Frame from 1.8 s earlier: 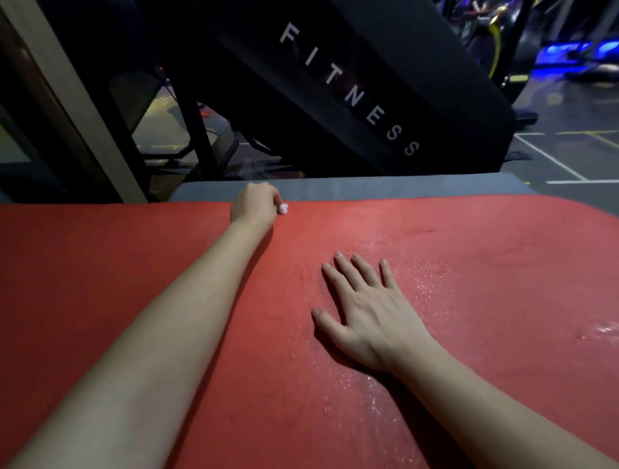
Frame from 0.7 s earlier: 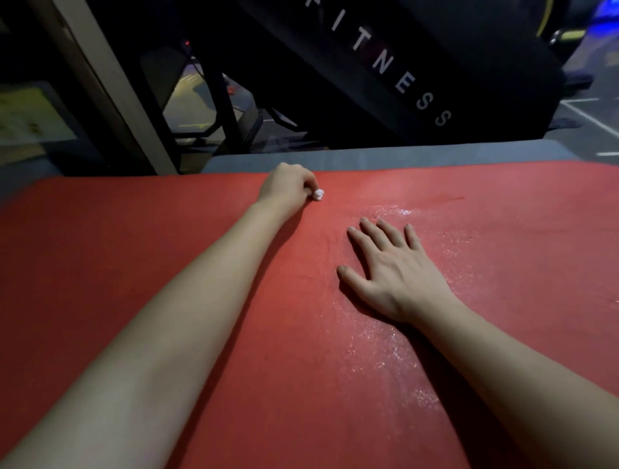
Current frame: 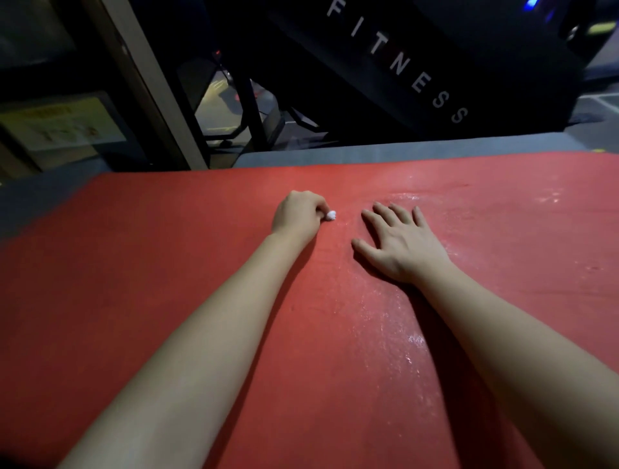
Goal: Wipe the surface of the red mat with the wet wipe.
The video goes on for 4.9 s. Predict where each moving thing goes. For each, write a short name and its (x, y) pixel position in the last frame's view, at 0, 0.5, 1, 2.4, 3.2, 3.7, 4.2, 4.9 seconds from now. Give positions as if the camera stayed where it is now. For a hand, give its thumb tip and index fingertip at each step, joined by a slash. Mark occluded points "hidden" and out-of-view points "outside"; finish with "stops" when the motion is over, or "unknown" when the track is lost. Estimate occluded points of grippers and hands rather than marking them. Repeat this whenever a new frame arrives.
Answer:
small wadded white wet wipe: (331, 216) (324, 238) (320, 260) (292, 448) outside (322, 425) (339, 336) (345, 271)
left hand: (323, 215)/(330, 214) (319, 235)/(326, 234) (313, 255)/(322, 253) (276, 446)/(285, 442) outside (310, 421)/(315, 419) (331, 337)/(334, 334) (335, 266)/(342, 263)
right hand: (356, 239)/(367, 209) (367, 292)/(374, 263) (371, 302)/(375, 272) (380, 363)/(377, 322) (384, 368)/(378, 329) (383, 370)/(380, 329) (382, 372)/(399, 321) (399, 260)/(398, 234)

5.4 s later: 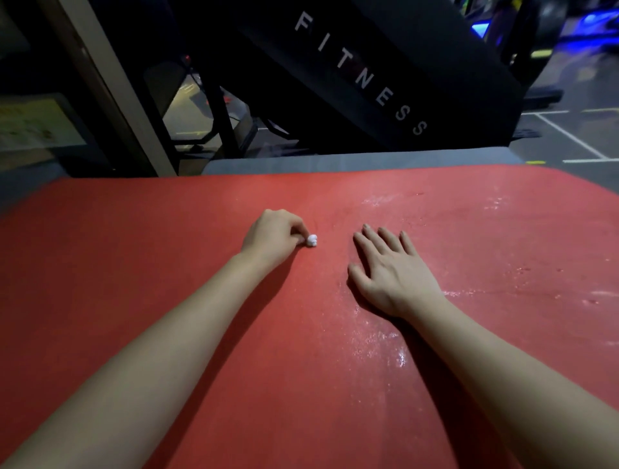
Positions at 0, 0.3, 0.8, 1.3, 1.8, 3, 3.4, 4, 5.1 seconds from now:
small wadded white wet wipe: (311, 240) (316, 202) (313, 177) (321, 171) (323, 187) (322, 249) (327, 261) (322, 313) (306, 391)
left hand: (302, 240)/(308, 236) (313, 198)/(316, 200) (310, 175)/(313, 176) (314, 171)/(315, 167) (315, 185)/(321, 185) (314, 247)/(320, 244) (319, 260)/(326, 258) (315, 313)/(318, 309) (296, 391)/(301, 387)
right hand: (353, 263)/(359, 230) (353, 261)/(358, 230) (352, 260)/(357, 227) (351, 259)/(356, 225) (351, 258)/(357, 225) (356, 265)/(363, 239) (360, 311)/(366, 273) (362, 310)/(367, 276) (375, 370)/(375, 324)

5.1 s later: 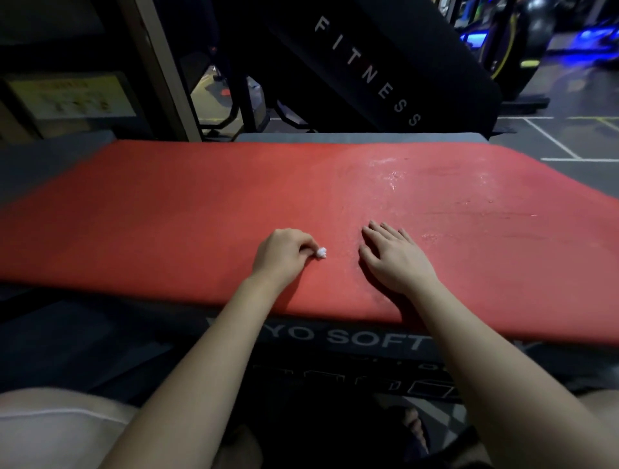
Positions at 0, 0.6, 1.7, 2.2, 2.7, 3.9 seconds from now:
small wadded white wet wipe: (321, 253) (312, 301) (342, 219) (343, 202) (341, 188) (347, 145)
left hand: (315, 252)/(318, 251) (299, 302)/(304, 301) (336, 218)/(341, 218) (338, 201)/(341, 201) (336, 188)/(338, 188) (344, 144)/(344, 144)
right hand: (363, 245)/(365, 225) (365, 248)/(365, 229) (365, 248)/(366, 229) (373, 213)/(372, 210) (369, 195)/(370, 181) (370, 188)/(377, 171)

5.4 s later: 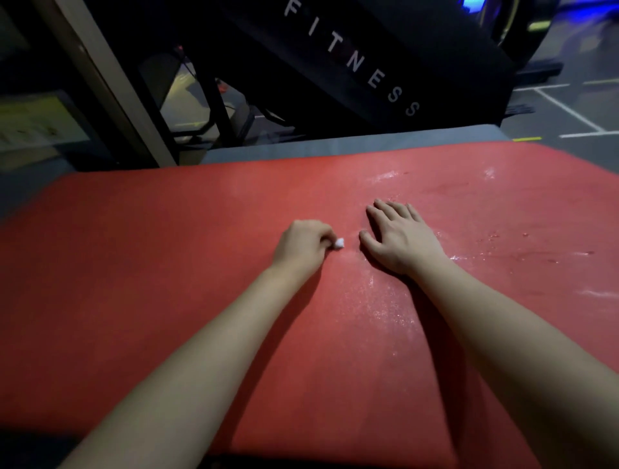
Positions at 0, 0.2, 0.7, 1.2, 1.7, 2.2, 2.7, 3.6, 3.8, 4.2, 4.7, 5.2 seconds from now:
small wadded white wet wipe: (339, 243) (336, 248) (333, 289) (333, 355) (327, 369) (329, 395) (350, 380) (351, 284) (349, 293) (348, 251) (351, 211) (353, 191)
left hand: (329, 244)/(334, 243) (328, 244)/(330, 245) (326, 289)/(326, 290) (325, 355)/(325, 355) (316, 367)/(320, 369) (319, 392)/(319, 392) (348, 376)/(343, 381) (342, 281)/(343, 281) (338, 286)/(342, 287) (344, 248)/(344, 250) (348, 206)/(346, 208) (350, 188)/(348, 190)
right hand: (364, 233)/(372, 208) (375, 243)/(380, 228) (381, 291)/(390, 257) (385, 290)/(391, 262) (390, 319)/(396, 279) (394, 319)/(397, 283) (395, 317)/(397, 283) (396, 318)/(395, 288) (401, 281)/(405, 280) (407, 254)/(409, 228) (403, 251)/(406, 225) (390, 220)/(398, 194)

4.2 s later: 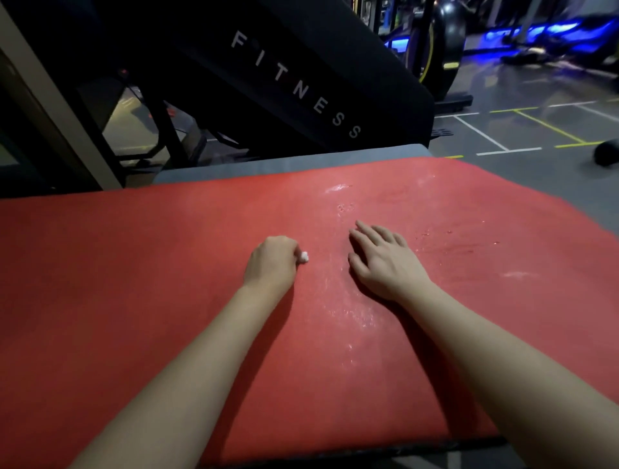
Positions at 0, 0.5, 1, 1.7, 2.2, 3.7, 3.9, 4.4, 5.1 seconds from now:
small wadded white wet wipe: (303, 257) (304, 221) (305, 203) (304, 170) (315, 180) (322, 274) (322, 296) (329, 348) (330, 374)
left hand: (299, 254)/(299, 256) (301, 217)/(299, 219) (302, 201)/(300, 203) (302, 170)/(300, 173) (306, 178)/(310, 178) (314, 271)/(318, 273) (314, 293)/(316, 293) (318, 340)/(322, 341) (318, 372)/(322, 373)
right hand: (354, 255)/(355, 232) (351, 253)/(353, 230) (338, 226)/(344, 204) (335, 224)/(340, 201) (334, 223)/(340, 202) (360, 289)/(363, 264) (363, 288)/(363, 265) (377, 330)/(372, 298) (380, 333)/(373, 305)

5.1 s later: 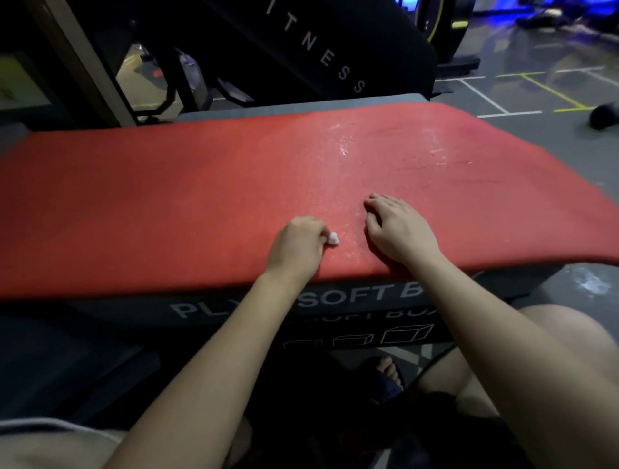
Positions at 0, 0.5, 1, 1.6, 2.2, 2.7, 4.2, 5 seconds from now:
small wadded white wet wipe: (333, 238) (362, 260) (350, 226) (346, 193) (332, 161) (327, 145) (328, 115) (343, 155)
left hand: (324, 235)/(327, 238) (357, 257)/(354, 266) (342, 222)/(345, 224) (340, 186)/(340, 189) (324, 157)/(327, 159) (319, 142)/(323, 142) (327, 112)/(323, 114) (336, 154)/(339, 155)
right hand: (371, 214)/(367, 200) (373, 215)/(368, 202) (373, 213)/(372, 196) (377, 173)/(379, 167) (361, 161)/(363, 146) stops

